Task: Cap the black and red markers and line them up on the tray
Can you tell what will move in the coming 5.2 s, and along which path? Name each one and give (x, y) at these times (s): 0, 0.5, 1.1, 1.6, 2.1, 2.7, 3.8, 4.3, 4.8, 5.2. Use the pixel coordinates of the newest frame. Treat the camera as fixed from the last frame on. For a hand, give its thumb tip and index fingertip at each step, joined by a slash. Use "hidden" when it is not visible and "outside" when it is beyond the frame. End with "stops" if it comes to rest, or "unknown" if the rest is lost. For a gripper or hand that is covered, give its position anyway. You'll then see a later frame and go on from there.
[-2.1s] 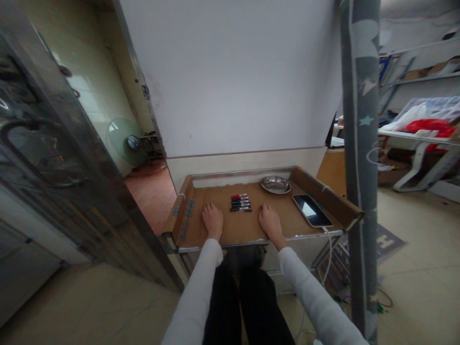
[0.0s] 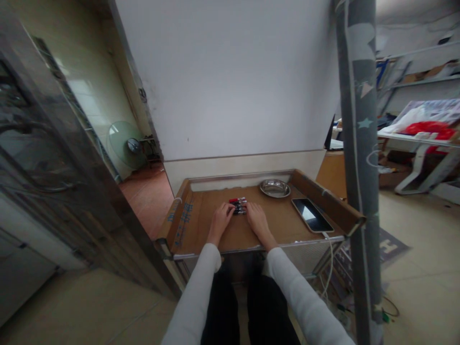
black marker: (239, 212) (239, 212) (238, 212) (238, 213) (239, 208) (217, 204) (214, 207) stops
left hand: (233, 209)/(234, 208) (235, 209)/(236, 208) (236, 213)/(238, 212) (239, 216)/(239, 213) (237, 212)/(238, 208) (221, 206)/(222, 204) (235, 215)/(236, 216) (236, 214)/(239, 214) (236, 214)/(239, 213) (234, 213)/(239, 210)

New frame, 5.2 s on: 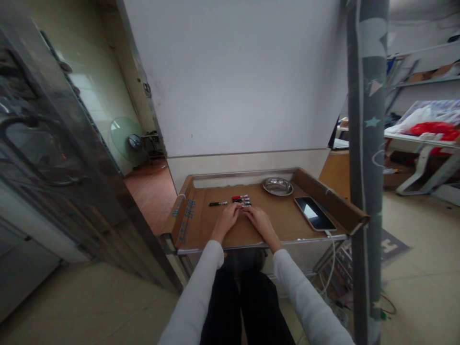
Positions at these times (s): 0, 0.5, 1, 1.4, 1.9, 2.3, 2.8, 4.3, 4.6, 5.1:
black marker: (241, 209) (241, 215) (237, 208) (221, 206) stops
black marker: (241, 203) (241, 203) (241, 203) (241, 203) (241, 203) (241, 203) (243, 203) (242, 206) (238, 208) (219, 206)
left hand: (238, 211)/(243, 207) (244, 215)/(243, 215) (240, 211)/(241, 209) (227, 206)/(227, 205) unknown
right hand: (246, 212)/(243, 211) (254, 207)/(254, 206) (248, 212)/(243, 203) (251, 210)/(247, 199) (253, 210)/(250, 205) (253, 208)/(253, 207) (253, 206)/(253, 206) (254, 207)/(252, 206) (248, 209)/(243, 204) (253, 208)/(250, 204)

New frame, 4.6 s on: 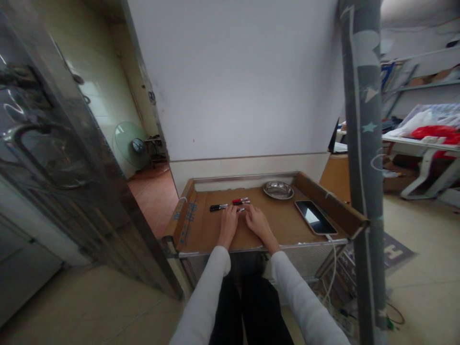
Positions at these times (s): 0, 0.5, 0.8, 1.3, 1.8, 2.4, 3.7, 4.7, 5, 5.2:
black marker: (239, 211) (220, 209) stops
black marker: (241, 203) (241, 203) (241, 203) (241, 203) (241, 203) (243, 201) (223, 208) stops
left hand: (240, 212)/(240, 211) (222, 211)/(223, 208) (238, 211)/(238, 209) (241, 210)/(241, 211) (241, 209)/(243, 210) (243, 206)/(246, 201) (225, 210)/(227, 207) (244, 207)/(247, 208) stops

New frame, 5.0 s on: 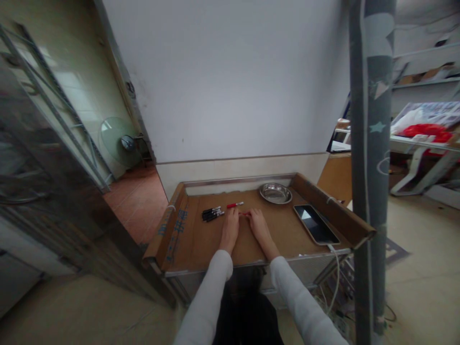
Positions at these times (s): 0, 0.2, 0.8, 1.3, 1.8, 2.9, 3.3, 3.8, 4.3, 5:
red marker: (235, 204) (235, 204) (238, 210) (239, 218) (217, 221) (214, 220) (219, 226) (237, 208) (234, 200) (240, 207)
left hand: (237, 214)/(242, 215) (239, 214)/(244, 214) (241, 212)/(242, 208) (242, 220)/(245, 219) (223, 220)/(225, 218) (217, 226)/(217, 220) (215, 228)/(216, 226) (238, 208)/(240, 203) (229, 196)/(229, 195) (236, 216)/(238, 212)
right hand: (249, 215)/(245, 216) (249, 215)/(244, 216) (254, 217)/(250, 218) (251, 217)/(247, 217) (248, 224)/(245, 212) (254, 232)/(252, 223) (252, 226)/(249, 223) (238, 210)/(237, 209) (249, 210)/(246, 207) (247, 218)/(244, 217)

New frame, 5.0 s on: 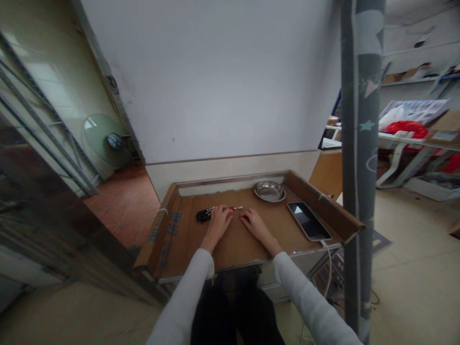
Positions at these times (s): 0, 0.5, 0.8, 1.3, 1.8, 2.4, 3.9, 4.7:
black marker: (207, 219) (207, 219) (207, 219) (210, 217) (217, 224) (234, 213) (239, 211) (233, 209)
left hand: (231, 216)/(233, 212) (232, 214)/(232, 214) (229, 209)/(230, 211) (207, 221)/(208, 217) (215, 227)/(217, 224) (227, 203)/(224, 199) (240, 218)/(243, 215) (232, 216)/(232, 217)
right hand: (242, 218)/(239, 217) (242, 214)/(238, 214) (240, 209)/(236, 210) (235, 214)/(235, 213) (237, 212)/(234, 212) (237, 212)/(235, 209) (246, 207)/(241, 204) (241, 214)/(238, 205)

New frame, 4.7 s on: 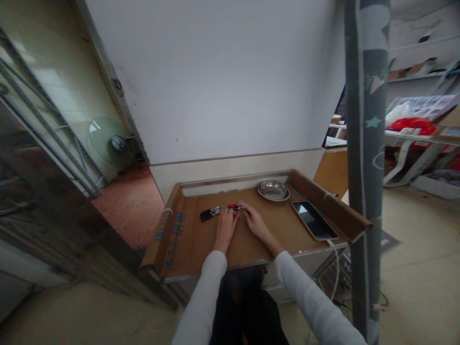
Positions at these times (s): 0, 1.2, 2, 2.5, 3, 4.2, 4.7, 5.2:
black marker: (211, 216) (212, 215) (211, 225) (236, 223) (239, 211) (237, 217) (239, 214) (240, 213)
left hand: (237, 216)/(237, 217) (214, 220)/(216, 216) (209, 228)/(209, 224) (238, 225)/(239, 222) (236, 206)/(235, 204) (237, 235)/(239, 229) (235, 214)/(237, 214) (231, 216)/(235, 213)
right hand: (246, 214)/(242, 204) (249, 213)/(247, 214) (244, 211)/(242, 212) (243, 214)/(238, 218) (250, 213)/(245, 214) (244, 221)/(237, 220) (247, 217)/(246, 215) (247, 217)/(245, 216)

